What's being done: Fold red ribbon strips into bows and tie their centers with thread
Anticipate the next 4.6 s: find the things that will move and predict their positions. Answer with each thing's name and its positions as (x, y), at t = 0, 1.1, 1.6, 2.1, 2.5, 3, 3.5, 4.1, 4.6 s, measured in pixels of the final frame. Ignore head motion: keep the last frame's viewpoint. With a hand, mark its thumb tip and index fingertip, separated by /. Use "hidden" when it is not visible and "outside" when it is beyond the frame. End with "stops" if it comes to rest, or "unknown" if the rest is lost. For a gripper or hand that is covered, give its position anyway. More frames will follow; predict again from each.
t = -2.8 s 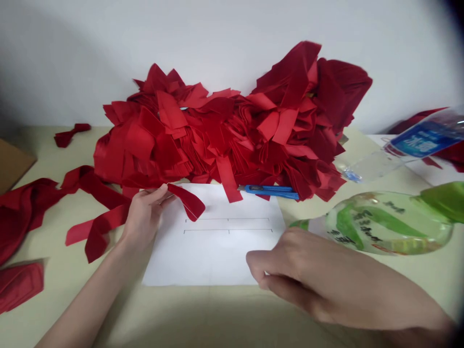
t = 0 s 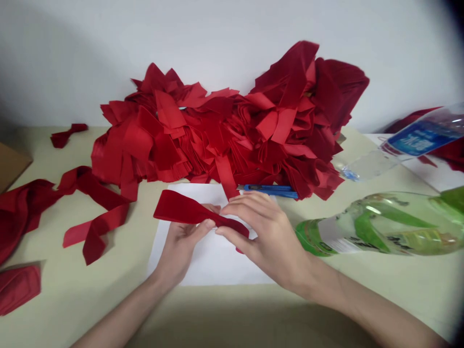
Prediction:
red ribbon bow: (212, 218) (213, 222) (228, 244) (224, 245) (218, 234) (218, 237) (209, 225) (200, 215) (200, 219)
left hand: (214, 218)/(218, 209) (215, 222)/(214, 224) (228, 240)/(232, 244) (227, 244)/(232, 252) (220, 226)/(225, 231) (220, 232)/(226, 237) (208, 218)/(210, 223) (201, 210)/(202, 212) (201, 215)/(199, 219)
right hand: (218, 229)/(221, 217) (220, 225)/(217, 225) (224, 210)/(222, 213) (247, 180)/(240, 187) (280, 219)/(268, 217) (257, 218)/(254, 225) (227, 219)/(221, 203) (236, 225)/(223, 192) (232, 229)/(225, 213)

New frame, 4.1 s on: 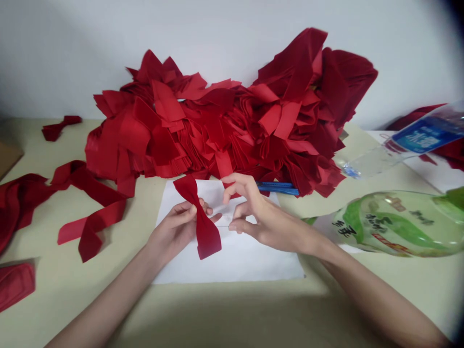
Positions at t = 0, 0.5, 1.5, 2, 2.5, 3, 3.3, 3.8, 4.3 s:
red ribbon bow: (200, 213) (200, 216) (204, 218) (205, 220) (207, 221) (183, 199) (174, 194) (166, 190) (159, 185)
green-labeled plastic bottle: (388, 223) (388, 223) (388, 223) (388, 223) (388, 223) (391, 218) (402, 197) (420, 199) hidden
thin white thread: (223, 215) (221, 217) (220, 222) (221, 224) (223, 224) (222, 214) (236, 206) (268, 198) (266, 195)
left hand: (201, 207)/(202, 209) (201, 212)/(199, 217) (204, 214)/(207, 216) (206, 215)/(211, 215) (208, 219)/(212, 220) (185, 197)/(186, 197) (173, 189)/(174, 185) (164, 185)/(164, 181) (159, 182)/(160, 178)
right hand: (237, 222)/(224, 189) (233, 227)/(227, 211) (223, 217)/(221, 224) (223, 222)/(214, 226) (223, 222)/(218, 227) (250, 246)/(234, 222) (290, 234)/(274, 217) (330, 215)/(319, 208) unknown

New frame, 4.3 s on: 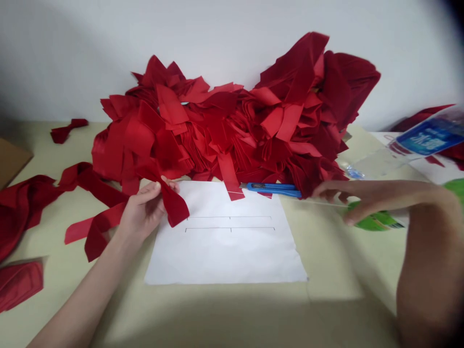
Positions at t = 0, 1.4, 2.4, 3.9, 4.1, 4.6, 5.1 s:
red ribbon bow: (163, 187) (213, 215) (219, 224) (219, 224) (219, 225) (216, 218) (216, 222)
thin white thread: (268, 196) (222, 218) stops
left hand: (163, 183)/(164, 180) (212, 211)/(214, 213) (221, 224)/(218, 226) (223, 226)/(226, 226) (225, 226)/(224, 229) (217, 215)/(219, 216) (219, 218)/(222, 207)

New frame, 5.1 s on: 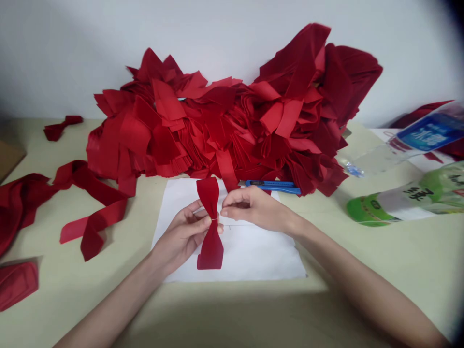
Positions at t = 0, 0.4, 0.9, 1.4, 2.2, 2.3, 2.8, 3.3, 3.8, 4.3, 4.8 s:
red ribbon bow: (214, 220) (219, 244) (221, 265) (216, 230) (209, 265) (217, 240) (225, 286) (215, 227) (228, 296) (215, 226) (223, 271)
thin white thread: (219, 217) (220, 243) (220, 236) (220, 230) (220, 236) (220, 237) (223, 271) (217, 226) (225, 279) (220, 229) (223, 269)
left hand: (217, 216)/(220, 205) (220, 243)/(222, 230) (232, 264)/(225, 248) (216, 225)/(206, 217) (226, 251)/(219, 234) (220, 236)/(212, 222) (228, 287)/(229, 266) (215, 225)/(200, 214) (231, 294)/(231, 269) (216, 223)/(204, 216) (222, 273)/(226, 251)
right hand: (221, 212)/(225, 219) (226, 235)/(222, 235) (226, 250)/(233, 262) (228, 234)/(227, 243) (221, 245)/(221, 255) (224, 239)/(223, 249) (222, 256)/(221, 259) (223, 227)/(222, 237) (222, 256)/(220, 258) (223, 228)/(226, 240) (224, 245)/(222, 252)

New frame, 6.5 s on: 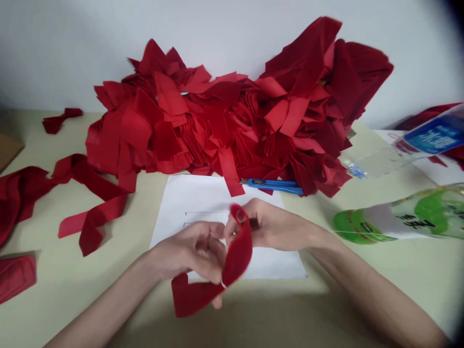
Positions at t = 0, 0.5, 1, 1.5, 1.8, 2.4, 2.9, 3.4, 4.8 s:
red ribbon bow: (223, 283) (216, 223) (218, 225) (221, 221) (216, 219) (207, 211) (209, 212) (206, 211) (195, 208)
blue utility knife: (275, 185) (275, 185) (275, 185) (275, 185) (275, 185) (266, 180) (285, 161) (254, 197) (254, 213)
thin white thread: (223, 280) (221, 223) (220, 224) (222, 219) (228, 213) (222, 211) (222, 212) (221, 211) (202, 203)
left hand: (225, 278)/(228, 254) (218, 220)/(206, 213) (220, 221)/(218, 216) (224, 219)/(222, 222) (218, 211)/(221, 220) (211, 202)/(215, 211) (210, 202)/(214, 213) (208, 201)/(211, 211) (199, 200)/(200, 205)
right hand: (229, 247)/(227, 252) (229, 223)/(227, 234) (222, 225)/(221, 226) (219, 217)/(232, 220) (238, 195)/(235, 194) (257, 177)/(251, 175) (277, 163)/(288, 152) (255, 172)/(239, 184) (235, 198)/(236, 213)

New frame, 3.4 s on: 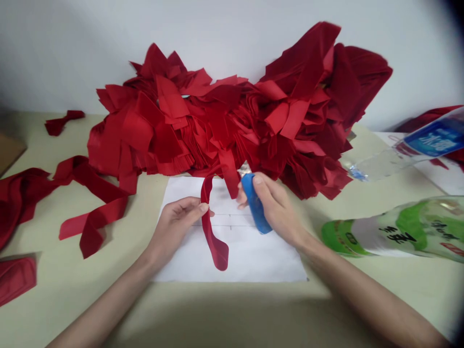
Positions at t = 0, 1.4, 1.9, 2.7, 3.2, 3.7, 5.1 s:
red ribbon bow: (207, 214) (195, 210) (212, 217) (220, 219) (220, 223) (217, 218) (224, 211)
blue utility knife: (254, 200) (254, 215) (255, 200) (266, 204) stops
thin white thread: (221, 214) (202, 205) (208, 209) (220, 216) (219, 221) (220, 215) (224, 211)
left hand: (208, 203)/(211, 213) (199, 202)/(200, 207) (215, 208)/(217, 219) (219, 218)/(223, 216) (223, 224)/(229, 222) (221, 219)/(224, 212) (194, 203)/(189, 211)
right hand: (255, 175)/(239, 187) (235, 200)/(237, 215) (236, 198)/(239, 193) (222, 215)/(224, 222) (220, 216)/(227, 216) (222, 208)/(226, 210) (262, 199)/(254, 194)

